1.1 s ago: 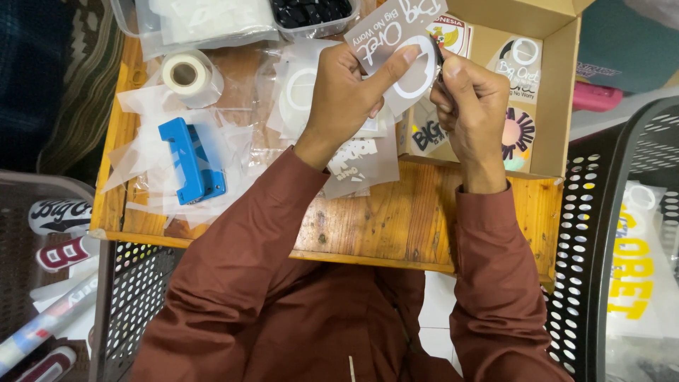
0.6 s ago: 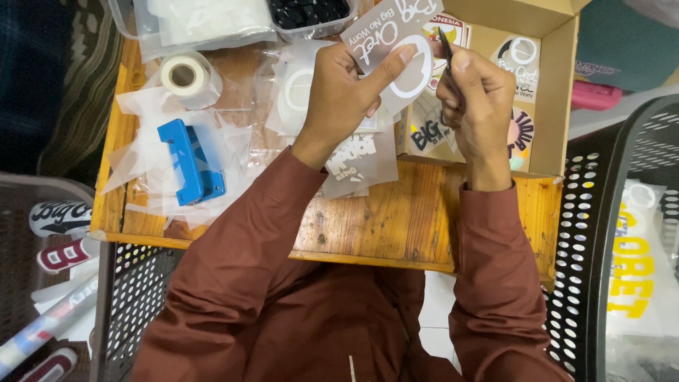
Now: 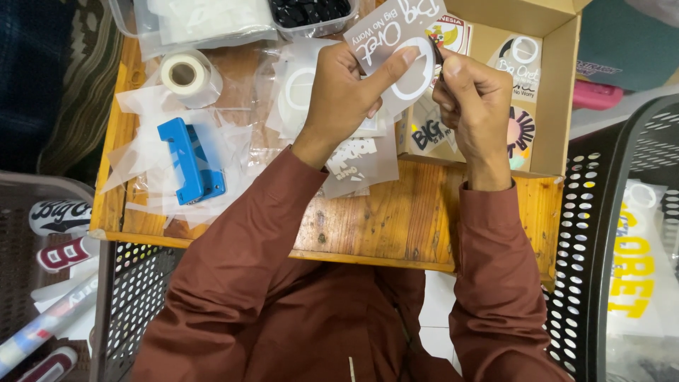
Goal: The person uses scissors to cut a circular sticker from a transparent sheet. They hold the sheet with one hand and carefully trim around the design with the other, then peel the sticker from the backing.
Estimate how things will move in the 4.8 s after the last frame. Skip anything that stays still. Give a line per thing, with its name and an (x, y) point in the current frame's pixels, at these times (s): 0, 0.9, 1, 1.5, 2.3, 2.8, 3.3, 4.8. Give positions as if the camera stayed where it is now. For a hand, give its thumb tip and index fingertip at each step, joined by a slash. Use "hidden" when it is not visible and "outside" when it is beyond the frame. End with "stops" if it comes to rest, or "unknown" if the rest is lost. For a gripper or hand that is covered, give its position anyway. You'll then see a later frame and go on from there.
small snip scissors with black blades and pink handle: (439, 62) (438, 61) (438, 61) (438, 61) (446, 55) (438, 61) (438, 62) (479, 53)
right hand: (450, 63)/(430, 73) (450, 63)/(427, 68) (450, 62)/(428, 71) (449, 62)/(428, 67) (461, 58)/(433, 58) (449, 64)/(429, 66) (450, 63)/(430, 68) (442, 68)/(458, 65)

